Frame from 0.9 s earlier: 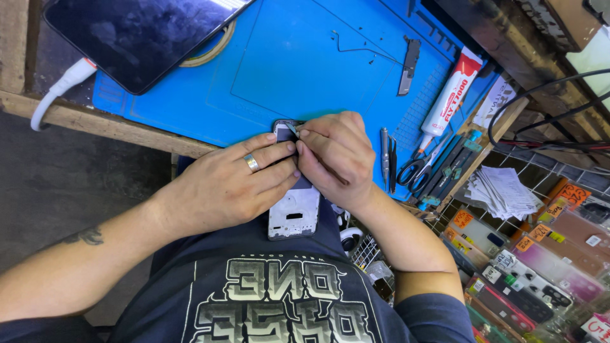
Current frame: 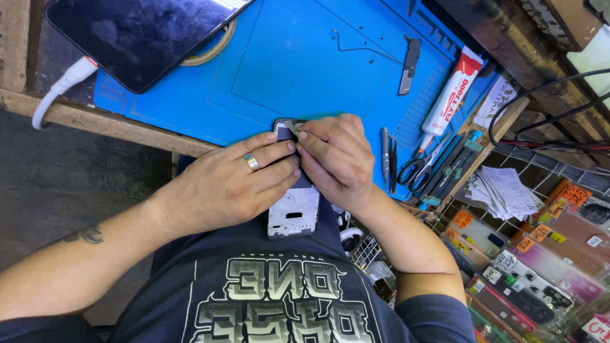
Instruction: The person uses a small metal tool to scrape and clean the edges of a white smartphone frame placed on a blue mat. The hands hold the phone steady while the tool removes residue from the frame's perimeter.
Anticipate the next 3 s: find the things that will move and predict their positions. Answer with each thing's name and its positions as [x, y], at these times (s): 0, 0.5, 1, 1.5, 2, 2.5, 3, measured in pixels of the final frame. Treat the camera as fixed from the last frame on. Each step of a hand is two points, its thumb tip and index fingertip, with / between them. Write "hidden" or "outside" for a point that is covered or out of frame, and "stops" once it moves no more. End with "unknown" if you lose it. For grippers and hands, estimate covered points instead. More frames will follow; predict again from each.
left hand: [274, 192]/[291, 173] [274, 191]/[292, 172] [272, 191]/[290, 171] [272, 190]/[291, 171] [271, 191]/[290, 169] [262, 152]/[268, 124] [262, 131]/[257, 131]
right hand: [299, 149]/[300, 137] [301, 150]/[300, 136] [301, 148]/[304, 137] [300, 148]/[297, 136] [304, 142]/[307, 132] [303, 134]/[306, 120] [298, 133]/[301, 118]

